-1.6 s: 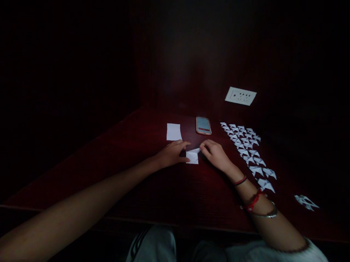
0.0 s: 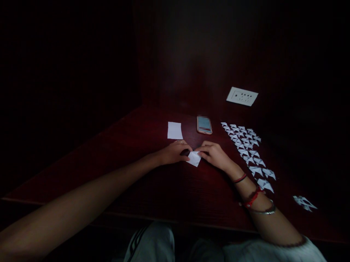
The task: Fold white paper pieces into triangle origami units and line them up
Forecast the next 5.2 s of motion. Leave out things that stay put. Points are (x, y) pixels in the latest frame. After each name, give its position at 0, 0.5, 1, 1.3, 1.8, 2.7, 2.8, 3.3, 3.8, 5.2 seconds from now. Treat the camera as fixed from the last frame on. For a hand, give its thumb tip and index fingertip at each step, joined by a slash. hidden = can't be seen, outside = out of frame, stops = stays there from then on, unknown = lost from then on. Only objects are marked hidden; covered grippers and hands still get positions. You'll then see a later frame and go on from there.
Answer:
partly folded white paper: (194, 159) (193, 158) (196, 156) (195, 156) (195, 152) (193, 154) (193, 155) (193, 154) (193, 155) (194, 148)
left hand: (190, 160)/(194, 153) (189, 159)/(193, 152) (188, 159)/(194, 151) (187, 160)/(192, 151) (191, 159)/(196, 141) (189, 156)/(195, 140) (190, 156)/(196, 142) (189, 151)/(194, 149) (189, 152)/(193, 149) (193, 148)/(195, 146)
right hand: (200, 153)/(193, 152) (202, 154)/(199, 155) (211, 155)/(206, 156) (207, 159)/(202, 158) (204, 153)/(203, 145) (199, 153)/(196, 147) (198, 154)/(194, 150) (198, 153)/(197, 149) (197, 155)/(195, 151) (199, 148)/(197, 146)

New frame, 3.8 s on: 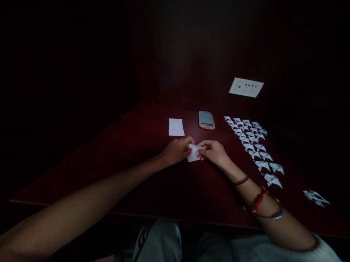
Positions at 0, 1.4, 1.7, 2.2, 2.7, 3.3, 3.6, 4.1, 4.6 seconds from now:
partly folded white paper: (194, 152) (194, 145) (195, 143) (195, 144) (195, 144) (195, 144) (196, 145) stops
left hand: (190, 150)/(194, 147) (193, 145)/(195, 143) stops
right hand: (199, 152)/(196, 148) (200, 145)/(198, 143) (201, 144)/(198, 142) (201, 144)/(197, 143) (201, 144)/(197, 143) (201, 144)/(197, 144) (200, 143)/(198, 140) (201, 142)/(198, 144) (201, 142)/(198, 146)

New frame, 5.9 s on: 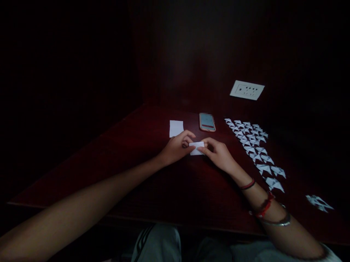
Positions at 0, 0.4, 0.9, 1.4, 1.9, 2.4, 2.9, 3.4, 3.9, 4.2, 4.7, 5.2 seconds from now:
partly folded white paper: (197, 148) (197, 150) (197, 149) (198, 150) (198, 151) (200, 153) (199, 153) (197, 151) (197, 158) stops
left hand: (194, 148)/(196, 139) (195, 148)/(197, 141) (196, 148)/(196, 148) (196, 148)/(196, 149) (195, 149)/(195, 150) (196, 150)/(196, 152) (196, 150)/(196, 152) (194, 148)/(194, 150) (192, 154)/(196, 150) (195, 159)/(197, 158) (191, 160)/(199, 161) (192, 161)/(198, 159)
right hand: (201, 148)/(201, 148) (200, 150)/(199, 150) (202, 148)/(200, 148) (201, 151)/(199, 149) (205, 149)/(203, 146) (205, 151)/(202, 151) (202, 151)/(201, 153) (204, 150)/(201, 149) (200, 154)/(201, 156) (201, 155)/(198, 157) (210, 165)/(205, 168) (205, 159)/(198, 157)

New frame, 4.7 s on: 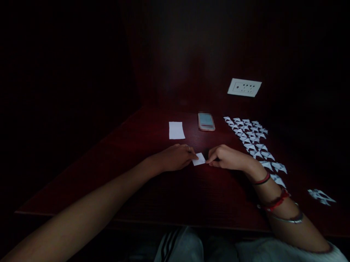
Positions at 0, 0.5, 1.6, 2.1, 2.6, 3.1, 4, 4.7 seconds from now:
right hand: (210, 164)/(206, 167) (206, 159)/(199, 157) (207, 158)/(202, 155) (204, 160)/(202, 156) (205, 157)/(203, 158) (204, 160)/(202, 160) (206, 151)/(201, 151) (207, 151)/(204, 152)

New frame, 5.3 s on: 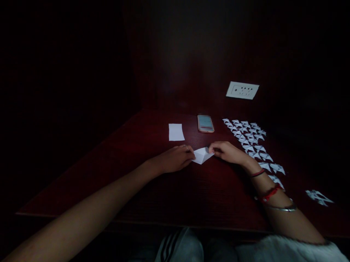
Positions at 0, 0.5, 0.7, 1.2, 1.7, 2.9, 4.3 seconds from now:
partly folded white paper: (202, 155) (201, 154) (199, 153) (198, 152) (197, 152) (194, 157) (196, 148)
left hand: (193, 161)/(197, 160) (194, 159)/(196, 155) (195, 159)/(197, 144) (194, 158)/(197, 139) (195, 159)/(199, 141) (192, 151)/(194, 152) (194, 152)/(198, 147)
right hand: (216, 154)/(211, 155) (210, 155)/(206, 152) (207, 153)/(205, 150) (204, 152)/(203, 144) (202, 147)/(200, 146) (201, 152)/(197, 154) (203, 148)/(197, 145)

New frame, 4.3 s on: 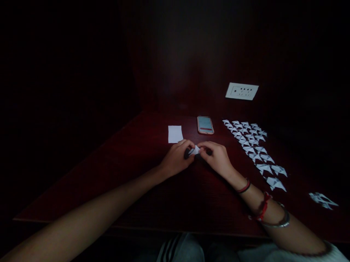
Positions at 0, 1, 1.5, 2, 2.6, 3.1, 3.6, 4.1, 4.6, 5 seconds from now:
partly folded white paper: (195, 151) (194, 151) (194, 152) (196, 152) (196, 151) (197, 152) (195, 154) (197, 163) stops
left hand: (193, 155)/(197, 150) (192, 152)/(196, 150) (193, 153)/(194, 151) (192, 151)/(195, 150) (194, 151)/(195, 149) (195, 151)/(196, 148) (192, 148)/(193, 146) (191, 160)/(197, 162) (190, 167)/(199, 166) (189, 167)/(200, 165)
right hand: (203, 151)/(196, 148) (200, 150)/(197, 149) (199, 150)/(195, 151) (199, 149)/(195, 146) (200, 149)/(197, 150) (200, 149)/(198, 151) (200, 150)/(198, 152) (201, 157)/(198, 159) (205, 162)/(202, 164) (205, 161)/(197, 162)

